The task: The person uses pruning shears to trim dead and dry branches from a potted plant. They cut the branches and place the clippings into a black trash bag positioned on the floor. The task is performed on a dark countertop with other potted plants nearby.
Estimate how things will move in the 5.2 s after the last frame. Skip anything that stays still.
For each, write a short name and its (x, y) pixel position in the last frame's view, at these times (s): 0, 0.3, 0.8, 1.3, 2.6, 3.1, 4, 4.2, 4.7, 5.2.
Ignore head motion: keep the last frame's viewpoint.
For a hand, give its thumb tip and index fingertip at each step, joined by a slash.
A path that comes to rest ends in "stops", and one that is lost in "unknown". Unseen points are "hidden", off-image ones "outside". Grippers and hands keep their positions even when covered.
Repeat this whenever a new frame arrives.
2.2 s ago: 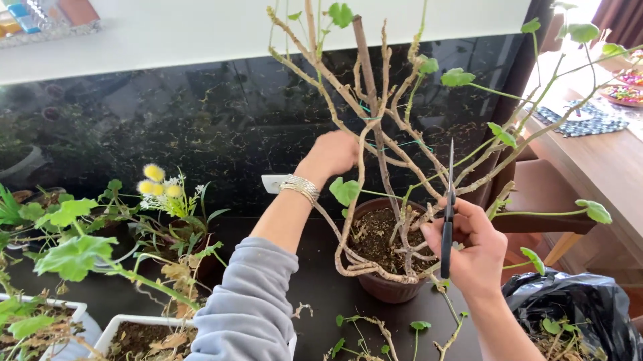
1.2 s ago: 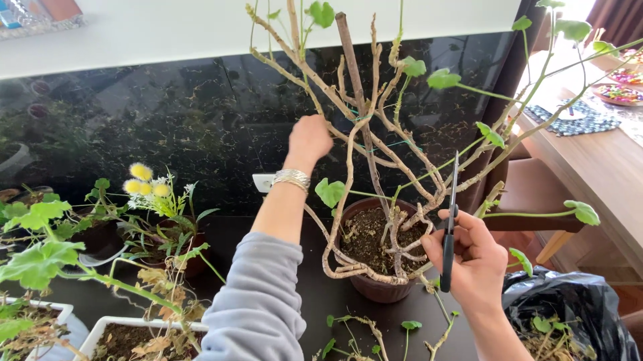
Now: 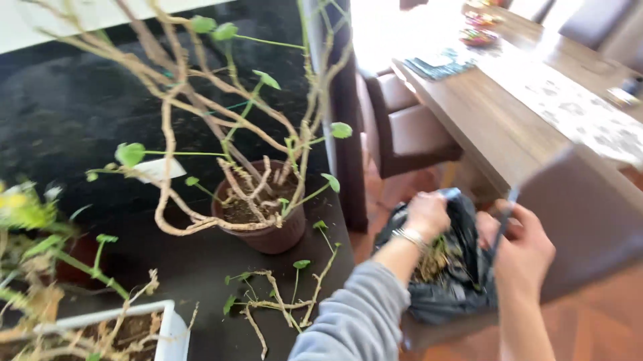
black-handled scissors: (501, 229) (488, 185) (357, 122) (337, 101) (359, 109) (443, 146) (399, 142) (358, 141) (283, 113) (240, 104)
left hand: (439, 214)/(439, 211) (472, 178)/(458, 185) (215, 54)/(221, 69) (239, 72)/(242, 74) (247, 88)/(270, 86) (403, 179)/(403, 184) (366, 156)/(368, 153) (273, 149)/(274, 144) (122, 114)/(129, 133) (138, 89)/(135, 108)
right hand: (483, 222)/(496, 204) (463, 195)/(476, 183) (334, 149)/(341, 127) (317, 126)/(328, 102) (341, 134)/(346, 111) (417, 163)/(428, 146) (379, 160)/(388, 137) (341, 161)/(345, 139) (268, 137)/(275, 113) (227, 128)/(232, 103)

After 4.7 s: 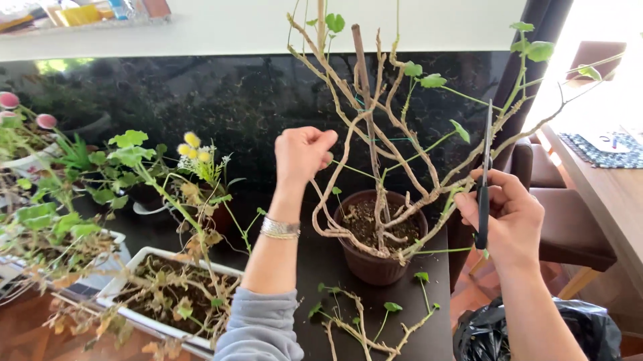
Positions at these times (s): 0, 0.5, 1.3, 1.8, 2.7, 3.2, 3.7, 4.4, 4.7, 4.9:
black-handled scissors: (484, 180) (440, 157) (422, 135) (433, 139) (411, 132) (389, 121) (386, 119) stops
short dry branch tip: (379, 38) (379, 38) (379, 38) (379, 38) (353, 20) (347, 22) (354, 17) (345, 21) stops
left hand: (333, 134)/(332, 151) (341, 114)/(332, 127) (345, 131)/(340, 131) (374, 70)/(378, 62) (354, 26)/(356, 24) (350, 28)/(351, 25) (358, 22)/(362, 20) (346, 21)/(353, 23) (346, 18)/(353, 23) (350, 16)/(359, 24)
right hand: (459, 197)/(473, 176) (417, 173)/(429, 153) (401, 154)/(414, 135) (408, 156)/(425, 136) (389, 153)/(405, 131) (369, 138)/(381, 121) (367, 136)/(377, 123) (369, 126)/(378, 118) (366, 128)/(375, 119) (366, 131)/(373, 121)

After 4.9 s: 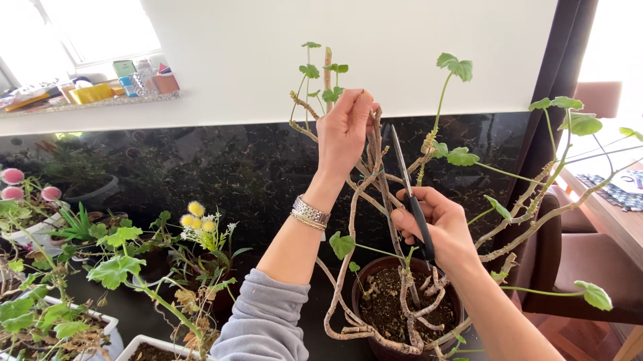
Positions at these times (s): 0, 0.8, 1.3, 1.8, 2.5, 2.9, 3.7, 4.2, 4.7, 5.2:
black-handled scissors: (410, 197) (418, 207) (442, 228) (440, 234) (427, 233) (428, 233) (432, 234) (445, 240) (425, 225) (431, 218)
short dry branch tip: (364, 101) (372, 102) (377, 103) (377, 103) (377, 103) (377, 103) (377, 103) (377, 103) (377, 103) hidden
left hand: (367, 96)/(375, 102) (383, 108)/(382, 100) (359, 159)/(363, 161) (384, 201)/(383, 202) (375, 193)/(381, 172) (374, 184)/(381, 176) (379, 174)/(380, 180) (369, 173)/(373, 182) (372, 177)/(375, 180) (395, 111)/(405, 108)
right hand: (391, 214)/(397, 198) (400, 228)/(405, 211) (422, 248)/(428, 230) (418, 248)/(427, 234) (405, 249)/(416, 237) (410, 251)/(417, 239) (412, 254)/(419, 237) (424, 258)/(431, 244) (403, 240)/(415, 229) (409, 237)/(419, 225)

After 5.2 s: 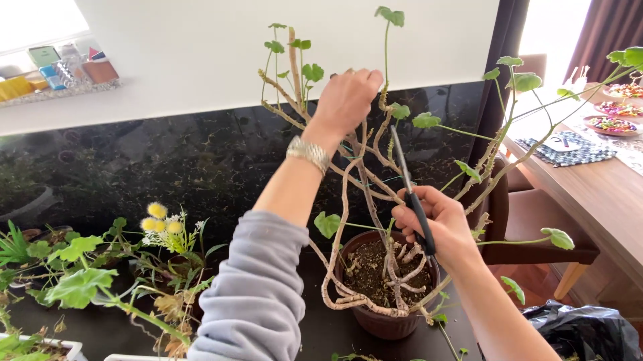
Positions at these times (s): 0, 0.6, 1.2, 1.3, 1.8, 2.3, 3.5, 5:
black-handled scissors: (410, 191) (387, 171) (359, 139) (357, 138) (359, 129) (363, 142) (441, 236) outside
short dry branch tip: hidden hidden (358, 93) (356, 92) (354, 89) hidden (325, 230) hidden
left hand: (362, 88)/(371, 85) (361, 78)/(342, 99) (350, 69)/(345, 84) (347, 71)/(345, 82) (349, 61)/(347, 73) (351, 53)/(348, 67) (303, 187)/(305, 177) (540, 360)/(546, 352)
right hand: (392, 211)/(398, 199) (377, 179)/(375, 184) (360, 147)/(337, 158) (360, 144)/(335, 157) (362, 132)/(337, 151) (351, 152)/(346, 155) (439, 263)/(408, 246) outside

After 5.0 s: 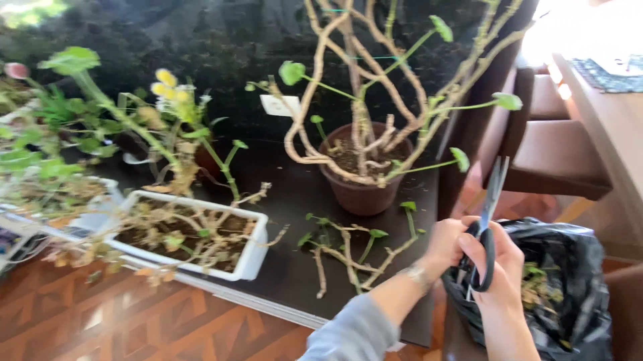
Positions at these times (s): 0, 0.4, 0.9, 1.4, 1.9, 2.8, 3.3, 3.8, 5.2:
black-handled scissors: (483, 226) (605, 262) (532, 206) (322, 154) (301, 159) (310, 132) (315, 138) (362, 165) (411, 189)
left hand: (474, 232)/(484, 229) (570, 236)/(559, 229) (510, 211)/(519, 199) (289, 144)/(295, 152) (271, 102)/(270, 91) (259, 81)/(263, 76) (279, 138)/(286, 137) (276, 131)/(281, 134) (348, 105)/(356, 105)
right hand: (463, 235)/(465, 223) (576, 265)/(589, 260) (504, 210)/(522, 198) (296, 169)/(313, 151) (279, 172)/(296, 156) (290, 146)/(302, 128) (293, 151)/(307, 135) (334, 175)/(352, 160) (387, 203)/(398, 185)

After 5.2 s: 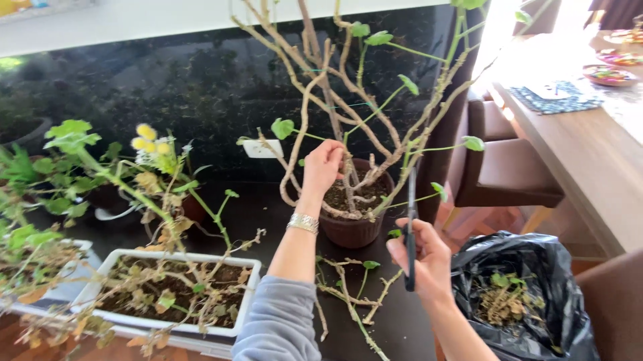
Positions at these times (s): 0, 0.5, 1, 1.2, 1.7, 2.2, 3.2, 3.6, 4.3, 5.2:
black-handled scissors: (411, 229) (414, 236) (499, 220) (512, 209) (444, 175) (425, 168) (438, 166) (441, 167) (448, 150) (476, 155)
left hand: (339, 152)/(347, 152) (334, 147)/(334, 143) (415, 130)/(420, 127) (416, 142)/(423, 128) (401, 141)/(404, 127) (414, 139)/(416, 129) (413, 137)/(414, 141) (426, 137)/(421, 141) (423, 139)/(425, 143) (429, 117)/(435, 112)
right hand: (390, 243)/(398, 225) (394, 251)/(402, 233) (471, 227)/(483, 215) (486, 217)/(503, 204) (439, 197)/(448, 176) (427, 189)/(428, 163) (439, 186)/(441, 164) (456, 183)/(435, 180) (457, 157)/(447, 172) (490, 172)/(466, 173)

